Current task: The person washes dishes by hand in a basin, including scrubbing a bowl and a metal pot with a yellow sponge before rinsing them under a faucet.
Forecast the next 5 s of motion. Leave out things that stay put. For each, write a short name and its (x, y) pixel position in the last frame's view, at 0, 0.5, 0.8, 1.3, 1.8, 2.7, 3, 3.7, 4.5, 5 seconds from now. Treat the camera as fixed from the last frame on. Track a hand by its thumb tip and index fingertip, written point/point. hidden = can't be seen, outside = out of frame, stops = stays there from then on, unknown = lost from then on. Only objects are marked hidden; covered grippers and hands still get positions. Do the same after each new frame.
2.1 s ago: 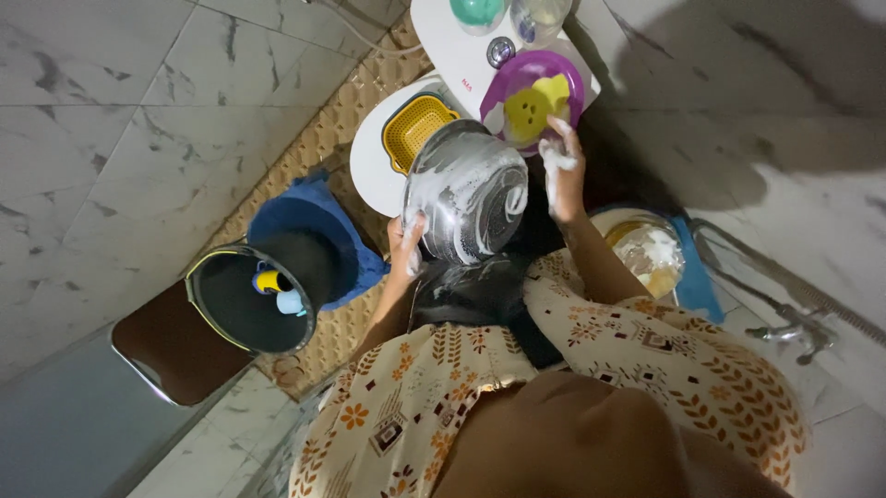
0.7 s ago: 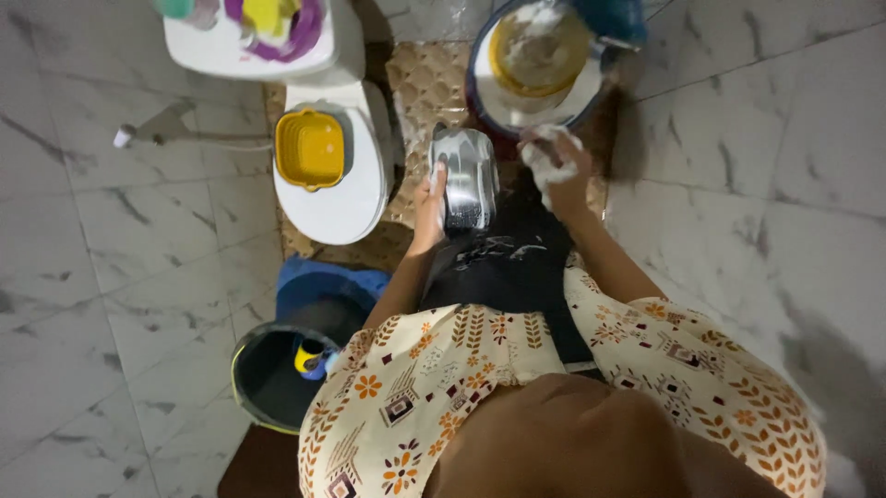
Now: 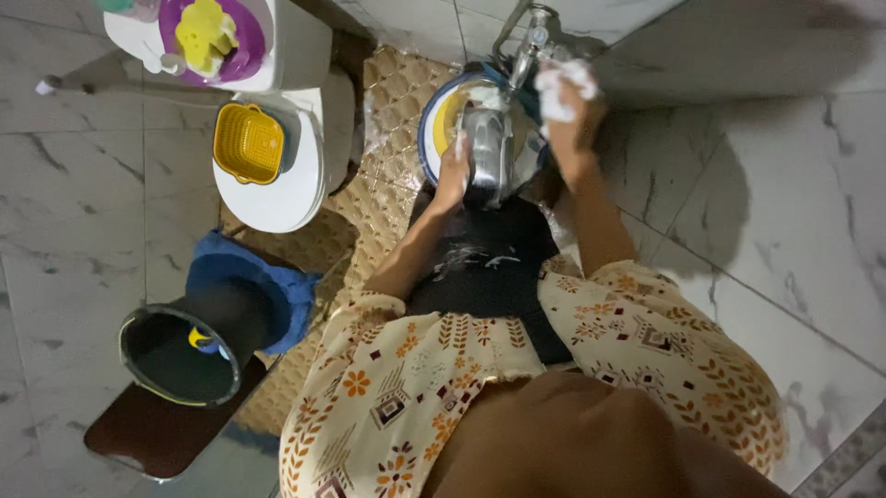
steel pot: (486, 155) (499, 148) (501, 152) (497, 149) (477, 129) (507, 160) (508, 163) (490, 155) (478, 133) (511, 137)
left hand: (463, 143)/(472, 141) (487, 127)/(485, 125) (493, 131)/(487, 124) (490, 128)/(485, 111) (440, 142)/(459, 124) (516, 131)/(519, 121) (482, 115)/(487, 106) (480, 140)/(481, 138) (451, 132)/(461, 122) (482, 120)/(474, 105)
right hand: (548, 67)/(548, 63) (528, 113)/(525, 110) (507, 118)/(504, 116) (501, 123)/(498, 114) (502, 147)/(497, 123) (556, 138)/(543, 129) (553, 126)/(537, 123) (497, 116)/(501, 119) (518, 149)/(515, 129) (556, 133)/(544, 129)

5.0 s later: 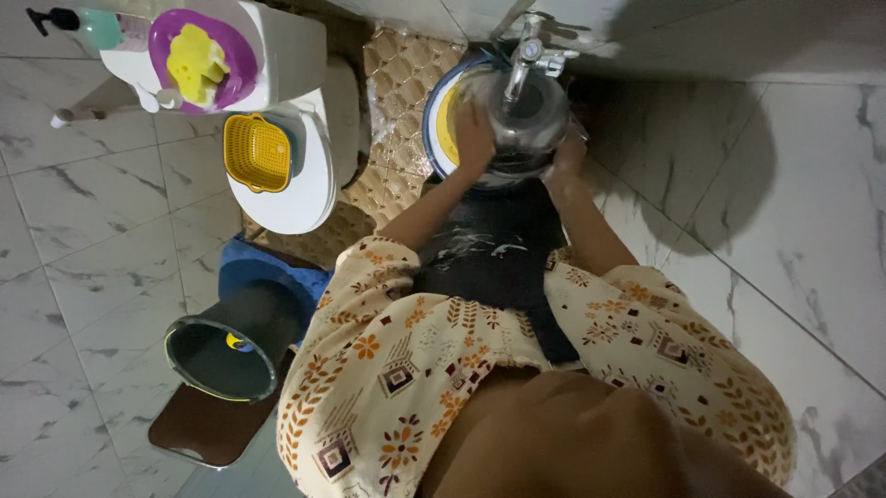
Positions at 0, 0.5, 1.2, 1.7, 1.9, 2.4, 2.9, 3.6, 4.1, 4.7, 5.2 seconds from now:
steel pot: (519, 125) (509, 161) (500, 147) (496, 142) (486, 127) (505, 129) (513, 152) (497, 153) (487, 137) (500, 145) (487, 117)
left hand: (488, 108)/(481, 92) (512, 104)/(515, 95) (485, 135)/(487, 141) (481, 117)/(483, 114) (455, 103)/(474, 99) (450, 111)/(469, 115) (534, 125)/(528, 111) (485, 122)/(485, 124) (466, 117)/(474, 137) (488, 131)/(490, 125) (451, 114)/(459, 107)
right hand: (566, 120)/(554, 116) (560, 127)/(545, 125) (502, 102)/(505, 101) (504, 94)/(504, 95) (474, 124)/(479, 108) (556, 109)/(535, 107) (560, 124)/(546, 124) (511, 111)/(516, 106) (500, 112)/(507, 110) (508, 97)/(509, 99) (529, 142)/(531, 118)

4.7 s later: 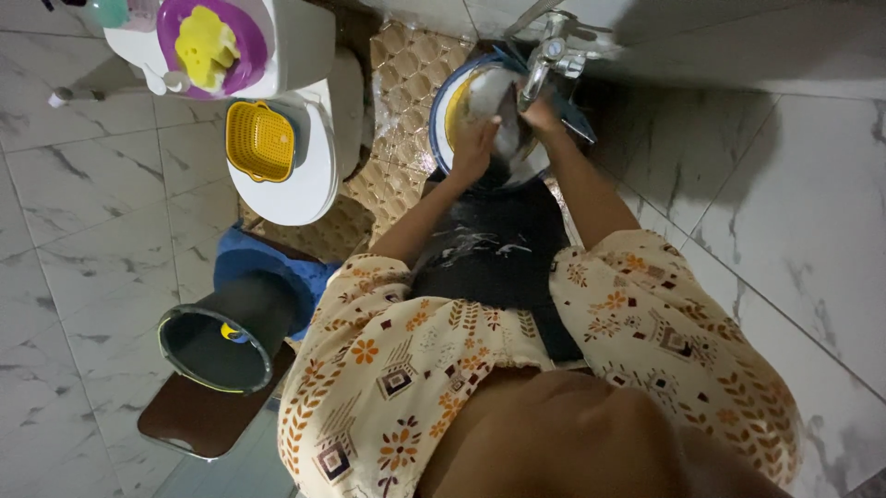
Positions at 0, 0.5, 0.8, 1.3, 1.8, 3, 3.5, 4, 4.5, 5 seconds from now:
steel pot: (503, 136) (490, 107) (514, 133) (530, 146) (505, 155) (495, 140) (520, 133) (516, 135) (509, 156) (507, 139)
left hand: (491, 122)/(493, 116) (453, 103)/(461, 97) (469, 95)/(478, 102) (546, 116)/(552, 84) (486, 118)/(487, 118) (468, 111)/(469, 116) (512, 93)/(511, 88) (488, 100)/(501, 101) (471, 142)/(486, 107) (465, 144)/(469, 99)
right hand: (512, 86)/(512, 88) (533, 133)/(535, 109) (575, 105)/(556, 100) (564, 114)/(552, 117) (528, 111)/(529, 127) (526, 110)/(529, 114) (536, 138)/(539, 135) (523, 183)/(531, 176) (485, 121)/(480, 121) (494, 103)/(486, 109)

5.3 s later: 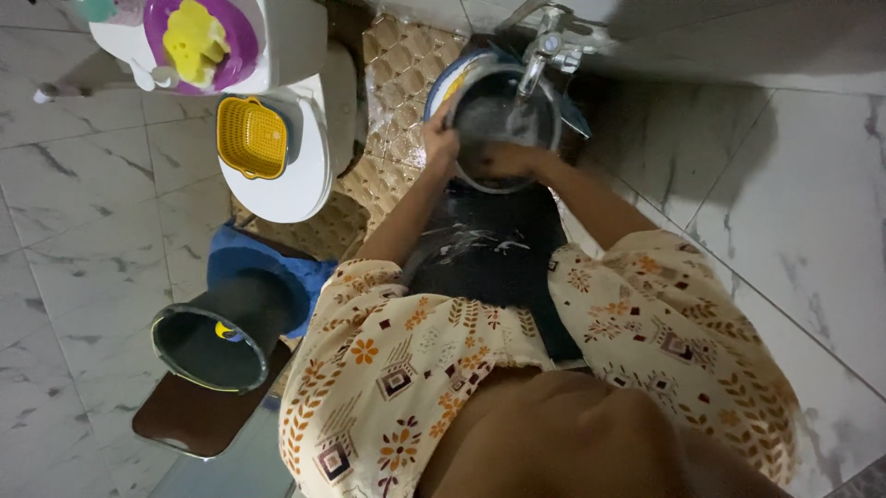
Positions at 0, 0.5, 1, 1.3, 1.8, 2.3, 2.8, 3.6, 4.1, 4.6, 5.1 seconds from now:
steel pot: (504, 127) (499, 104) (519, 127) (508, 136) (493, 128) (499, 150) (487, 118) (509, 138) (505, 128) (496, 125) (500, 134)
left hand: (455, 137)/(458, 94) (462, 100)/(462, 86) (509, 84)/(499, 79) (480, 87)/(490, 91) (460, 108)/(462, 95) (460, 135)/(465, 106) (444, 109)/(448, 98) (529, 85)/(521, 79) (477, 96)/(481, 101) (456, 136)/(452, 131) (459, 149)/(453, 105)
right hand: (474, 163)/(473, 159) (500, 132)/(496, 125) (527, 112)/(526, 126) (515, 161)/(512, 153) (512, 122)/(510, 110) (508, 126)/(495, 121) (489, 180)/(481, 161) (527, 115)/(527, 125) (524, 140)/(524, 139) (511, 135)/(513, 129) (513, 125)/(502, 116)

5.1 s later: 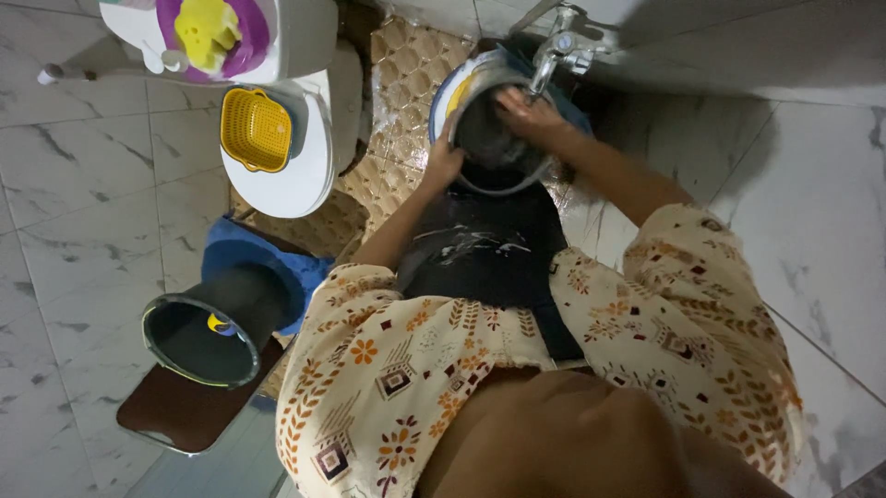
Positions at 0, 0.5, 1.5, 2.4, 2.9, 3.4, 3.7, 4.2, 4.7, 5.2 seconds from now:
steel pot: (500, 136) (493, 111) (504, 138) (493, 126) (493, 105) (497, 121) (509, 125) (502, 137) stops
left hand: (458, 149)/(455, 106) (454, 123)/(449, 107) (514, 81)/(510, 68) (488, 95)/(490, 125) (459, 86)/(478, 88) (443, 96)/(457, 99) (486, 96)/(485, 81) (482, 97)/(476, 84) (499, 124)/(491, 83) (481, 105)/(488, 84)
right hand: (513, 128)/(502, 119) (491, 172)/(487, 160) (533, 107)/(532, 124) (505, 81)/(510, 69) (489, 133)/(489, 101) (549, 94)/(535, 91) (558, 95)/(544, 100) (537, 103)/(533, 110) (541, 93)/(535, 107) (550, 95)/(542, 112)

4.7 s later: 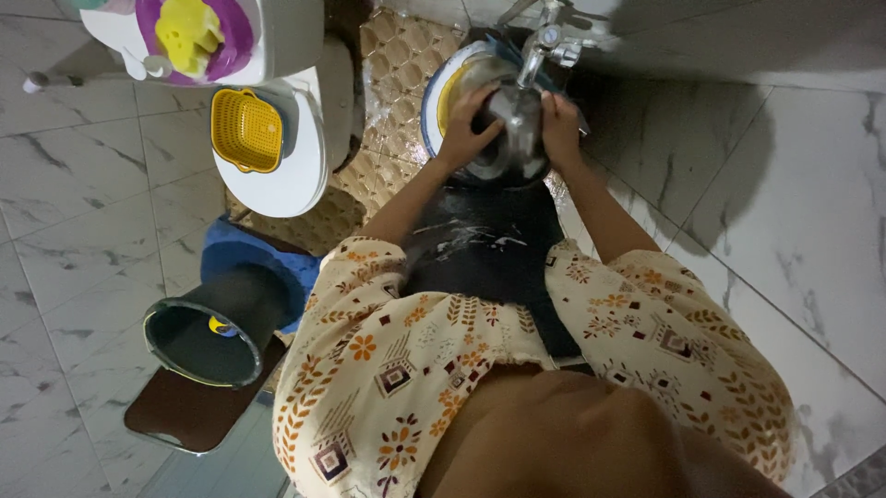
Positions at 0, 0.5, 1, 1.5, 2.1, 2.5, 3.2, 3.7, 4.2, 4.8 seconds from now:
steel pot: (508, 134) (511, 134) (513, 146) (507, 140) (517, 117) (490, 112) (520, 134) (518, 132) (532, 121) (491, 107)
left hand: (503, 125)/(496, 83) (485, 105)/(493, 84) (519, 97)/(516, 93) (467, 115)/(475, 122) (468, 116)/(459, 111) (446, 109)/(447, 99) (521, 102)/(496, 82) (483, 93)/(493, 93) (482, 115)/(489, 113) (443, 112)/(444, 103)
right hand: (546, 94)/(540, 107) (555, 96)/(547, 113) (552, 110)/(544, 117) (496, 185)/(486, 173) (473, 142)/(473, 139) (516, 141)/(504, 124) (532, 107)/(526, 113) (516, 172)/(518, 171) (501, 96)/(499, 93) (508, 157)/(504, 136)

